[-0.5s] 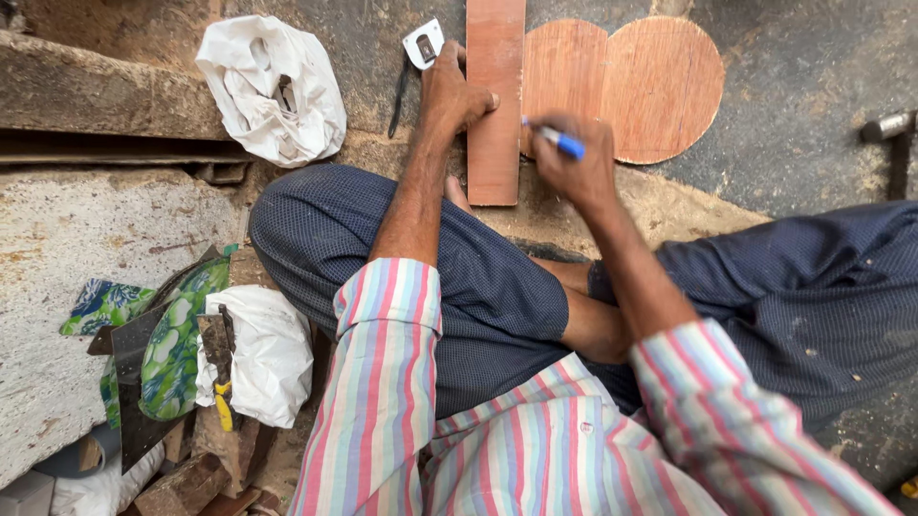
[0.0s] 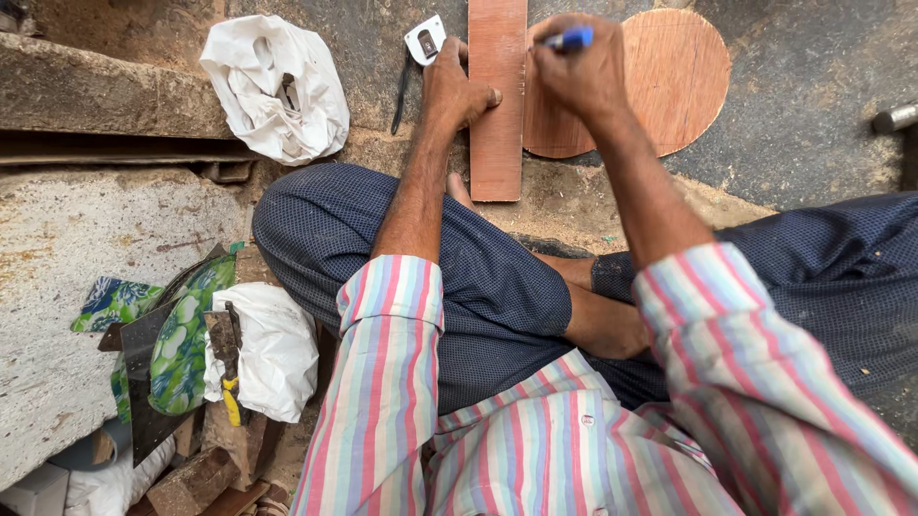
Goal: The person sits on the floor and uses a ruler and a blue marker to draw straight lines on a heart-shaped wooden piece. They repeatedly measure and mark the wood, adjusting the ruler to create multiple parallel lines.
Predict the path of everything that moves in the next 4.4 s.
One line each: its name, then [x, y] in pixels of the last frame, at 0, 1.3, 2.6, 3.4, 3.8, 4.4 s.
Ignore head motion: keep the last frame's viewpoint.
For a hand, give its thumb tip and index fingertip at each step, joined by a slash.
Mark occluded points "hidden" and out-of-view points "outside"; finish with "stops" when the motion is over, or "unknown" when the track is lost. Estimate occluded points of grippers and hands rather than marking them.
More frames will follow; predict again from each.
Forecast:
long wooden strip (ruler): [496, 97] outside [404, 63] hidden hidden outside
blue marker: [565, 40] [666, 184] [579, 42] [581, 46] [574, 147] [610, 152]
left hand: [495, 94]/[471, 59] outside outside outside outside outside
right hand: [546, 52]/[541, 51] [630, 201]/[642, 195] [555, 40]/[549, 40] [543, 45]/[542, 30] [538, 153]/[539, 147] [561, 155]/[564, 162]

